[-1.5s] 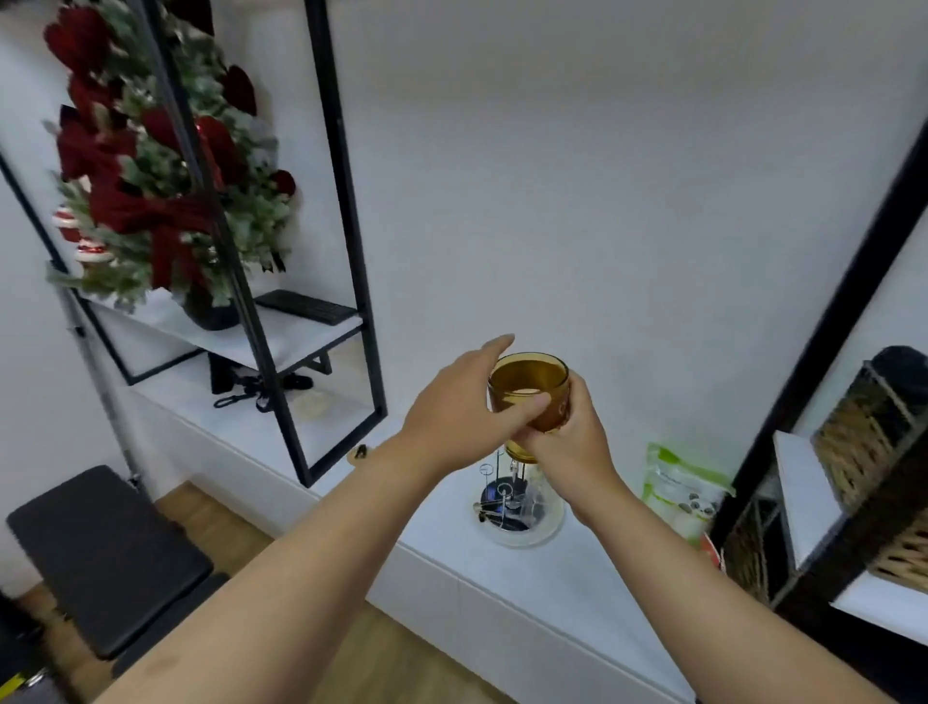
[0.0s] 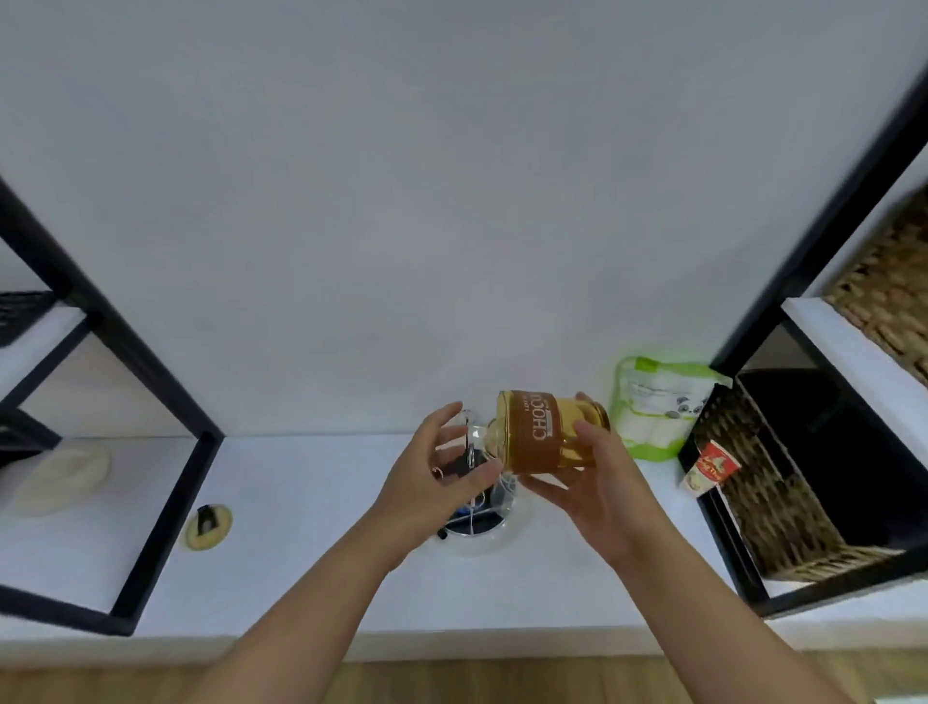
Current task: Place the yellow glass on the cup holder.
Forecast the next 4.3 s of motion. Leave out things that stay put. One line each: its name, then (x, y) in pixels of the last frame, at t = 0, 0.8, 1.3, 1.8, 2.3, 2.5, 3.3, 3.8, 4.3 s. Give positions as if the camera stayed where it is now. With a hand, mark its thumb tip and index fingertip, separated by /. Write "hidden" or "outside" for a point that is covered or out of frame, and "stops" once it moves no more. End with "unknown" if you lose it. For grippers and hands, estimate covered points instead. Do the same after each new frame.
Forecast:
yellow glass with brown label: (551, 431) (492, 497) (471, 499) (473, 505) (473, 507) (467, 509) (432, 491) stops
round metal cup holder with prongs: (476, 502) (476, 502) (476, 502) (476, 502) (476, 502) (463, 479) (466, 488) stops
left hand: (501, 465)/(468, 400) (490, 540)/(458, 481) (494, 529)/(467, 479) (494, 531)/(471, 491) (491, 536)/(470, 490) (482, 540)/(468, 489) (444, 519)/(423, 463) (458, 514)/(429, 456) (466, 514)/(431, 461)
right hand: (566, 425)/(564, 395) (487, 497)/(507, 447) (466, 508)/(479, 449) (460, 519)/(478, 442) (456, 528)/(479, 443) (455, 541)/(474, 452) (482, 515)/(493, 452) (471, 521)/(486, 461) (478, 519)/(488, 460)

